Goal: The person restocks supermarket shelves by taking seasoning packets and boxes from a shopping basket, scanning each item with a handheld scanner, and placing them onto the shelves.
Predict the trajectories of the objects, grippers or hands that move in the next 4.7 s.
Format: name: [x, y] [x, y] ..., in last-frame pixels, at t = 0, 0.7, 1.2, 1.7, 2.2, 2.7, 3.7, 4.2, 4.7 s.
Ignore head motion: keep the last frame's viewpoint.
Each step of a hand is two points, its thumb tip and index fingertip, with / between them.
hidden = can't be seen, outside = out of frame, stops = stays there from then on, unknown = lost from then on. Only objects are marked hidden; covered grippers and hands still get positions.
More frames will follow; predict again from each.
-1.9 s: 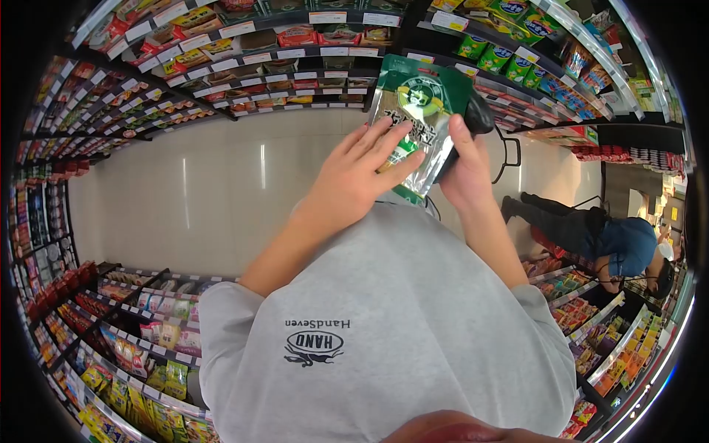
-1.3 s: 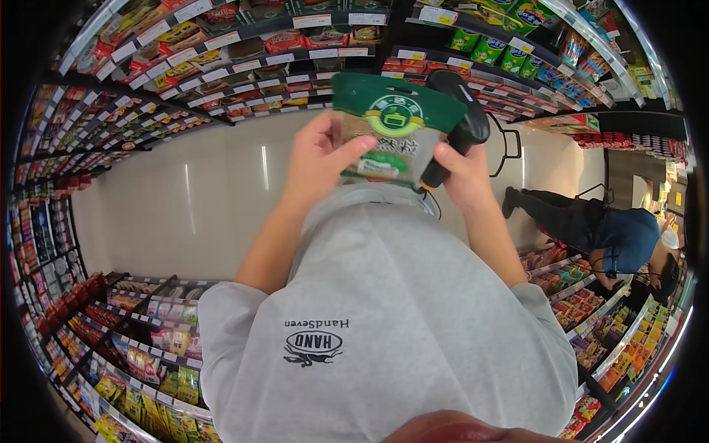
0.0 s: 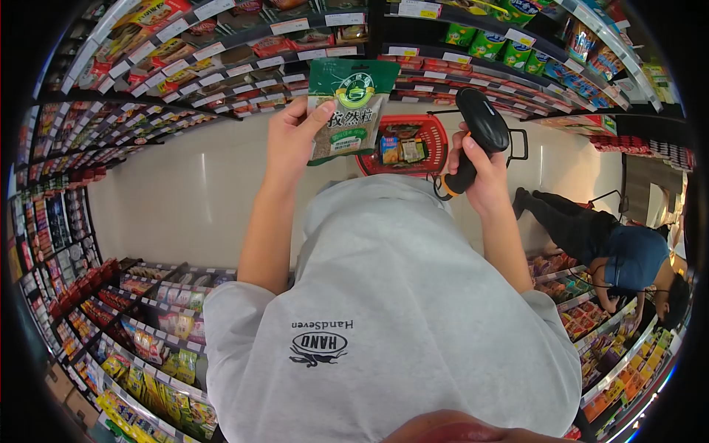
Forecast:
black handheld barcode scanner: [480, 128] [498, 124] [500, 114] [501, 122] [493, 110] [485, 98] [454, 57] [467, 68] [478, 79]
green cumin seed packet: [349, 109] [366, 73] [355, 48] [336, 55] [343, 18] [348, 0] [344, 8] [343, 4] [341, 0]
left hand: [333, 101]/[334, 106] [349, 70]/[345, 68] [342, 37]/[336, 42] [321, 51]/[320, 52] [308, 31]/[309, 27] [317, 10]/[317, 5] [322, 9]/outside [327, 3]/outside outside
right hand: [467, 140]/[462, 124] [488, 133]/[484, 123] [489, 119]/[483, 112] [493, 128]/[484, 119] unknown

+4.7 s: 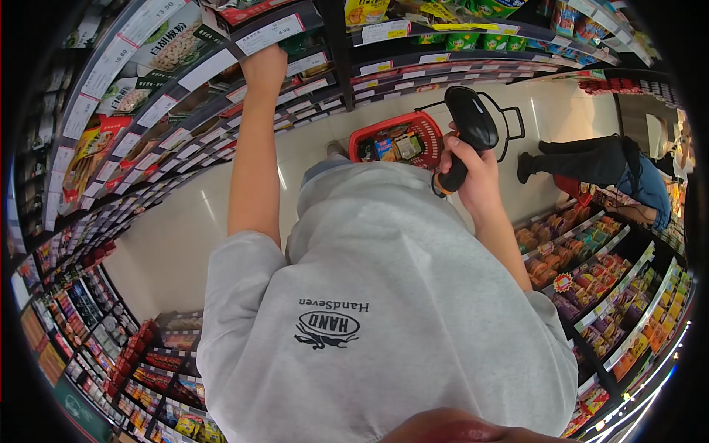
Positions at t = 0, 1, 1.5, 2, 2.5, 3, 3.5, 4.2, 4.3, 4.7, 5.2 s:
black handheld barcode scanner: [476, 130] [496, 139] [462, 165] [434, 191] [432, 192] [456, 187] [469, 222] [432, 332] [418, 339] [380, 357] [344, 368]
red chili powder packet: hidden hidden hidden hidden [373, 165] [405, 151] [415, 198] [294, 279] [300, 288] [272, 292] [279, 342]
left hand: [277, 42]/[270, 23] [300, 51]/[267, 44] [364, 145]/[352, 133] [378, 172]/[373, 165] [375, 171]/[369, 168] [400, 157]/[395, 152] [395, 195]/[392, 179] [293, 296]/[288, 276] [292, 300]/[285, 283] [267, 311]/[261, 291] [287, 356]/[275, 345]

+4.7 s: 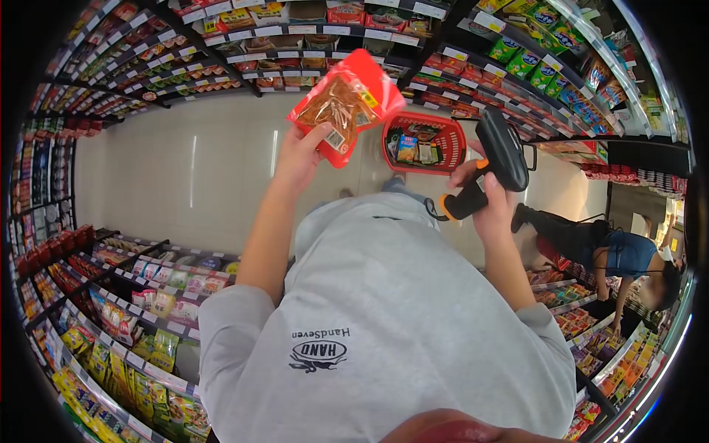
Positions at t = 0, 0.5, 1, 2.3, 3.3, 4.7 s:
black handheld barcode scanner: [497, 157] [477, 131] [457, 133] [402, 154] [384, 158] [337, 160]
red chili powder packet: [347, 106] [371, 109] [384, 133] [318, 149] [310, 163] [278, 156]
left hand: [325, 124]/[323, 110] [350, 152]/[348, 126] [379, 191]/[396, 157] [331, 192]/[327, 165] [308, 179]/[309, 165] [263, 144]/[278, 153]
right hand: [488, 173]/[470, 141] [448, 151]/[447, 129] [409, 157]/[427, 118] [372, 188]/[380, 156] [359, 194]/[364, 168] [337, 196]/[339, 183]

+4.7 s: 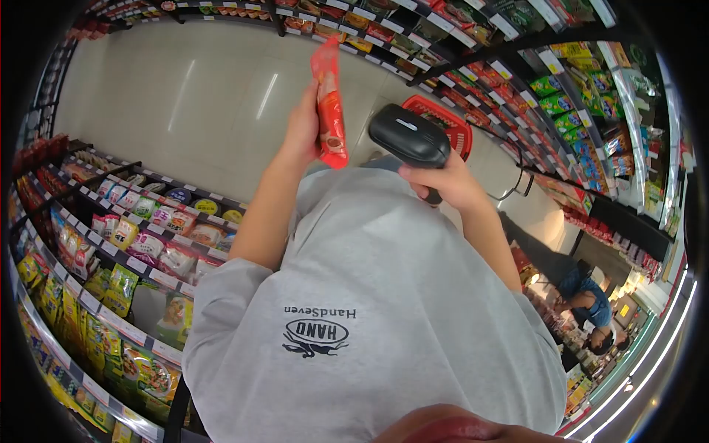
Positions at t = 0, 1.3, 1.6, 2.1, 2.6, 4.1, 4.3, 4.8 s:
black handheld barcode scanner: [411, 137] [376, 67] [370, 69] [370, 60] [434, 132] [474, 200] [477, 198] [490, 205]
red chili powder packet: [329, 104] outside outside outside hidden hidden hidden hidden
green and white seasoning packet: hidden hidden hidden hidden hidden [413, 117] [413, 117] [436, 125]
left hand: [318, 86]/[329, 101] outside outside outside [353, 81]/[357, 77] [408, 127]/[408, 116] [406, 122]/[403, 112] [432, 122]/[430, 124]
right hand: [402, 174]/[402, 160] [375, 74]/[376, 75] [367, 74]/[369, 76] [366, 64]/[366, 66] [428, 142]/[427, 140] [468, 202]/[467, 200] [471, 200]/[469, 199] [485, 209]/[484, 204]

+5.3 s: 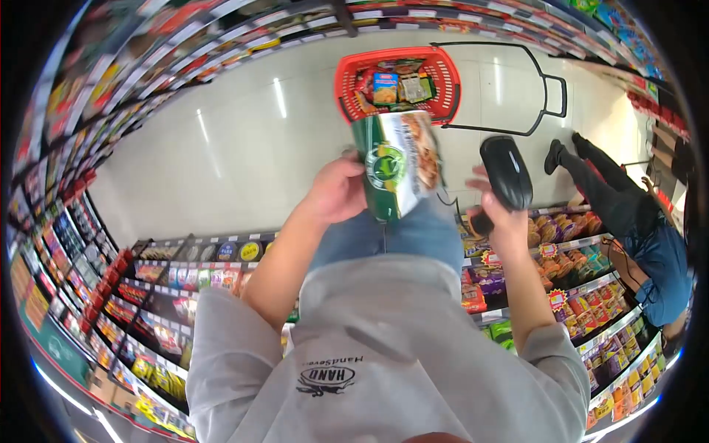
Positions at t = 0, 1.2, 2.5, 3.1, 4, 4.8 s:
black handheld barcode scanner: [504, 177] [263, 394] [228, 365] [157, 269] [113, 165] [125, 128]
green and white seasoning packet: [399, 164] [221, 345] [149, 313] [153, 238] [137, 86] hidden
left hand: [360, 164]/[386, 147] [240, 367]/[238, 341] [180, 339]/[169, 315] [158, 237]/[158, 226] [136, 85]/[135, 86] [167, 117]/[154, 114]
right hand: [482, 195]/[485, 166] [247, 384]/[243, 360] [246, 382]/[239, 362] [179, 300]/[171, 280] [112, 189]/[117, 176] [130, 164]/[136, 145]

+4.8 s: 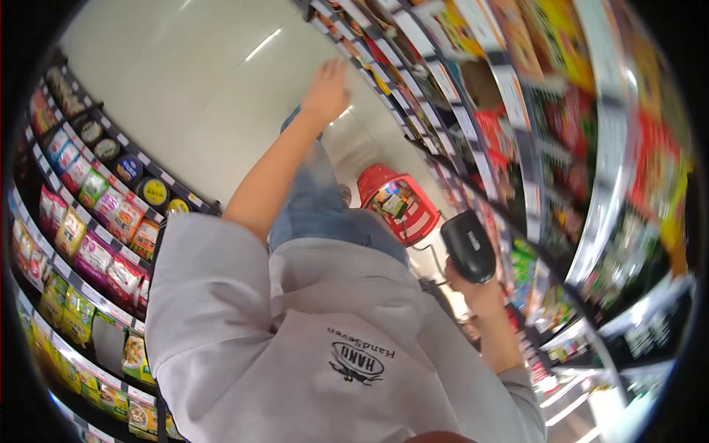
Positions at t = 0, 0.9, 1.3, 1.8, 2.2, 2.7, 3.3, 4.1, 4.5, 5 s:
black handheld barcode scanner: [469, 247] [423, 312] [410, 295] [404, 304] [411, 311] [456, 350] [464, 372] [456, 375] [456, 374] [458, 370]
small red and yellow sachet with pale back: [392, 205] [392, 205] [392, 205] [393, 202] [401, 213] [451, 291] [446, 327] [440, 331] [432, 320] [484, 270]
left hand: [344, 88]/[342, 60] [380, 244]/[383, 238] [388, 230]/[391, 226] [393, 203]/[388, 191] [399, 216]/[396, 209] [456, 284]/[459, 290] [447, 328]/[449, 318] [440, 331]/[443, 320] [437, 319]/[434, 308] [487, 266]/[482, 261]
right hand: [444, 274]/[449, 258] [415, 322]/[418, 315] [405, 302]/[407, 295] [399, 308]/[397, 300] [404, 314]/[406, 306] [448, 353]/[450, 350] [451, 379]/[455, 372] [440, 385]/[444, 376] [443, 381]/[445, 376] [446, 376]/[447, 374]

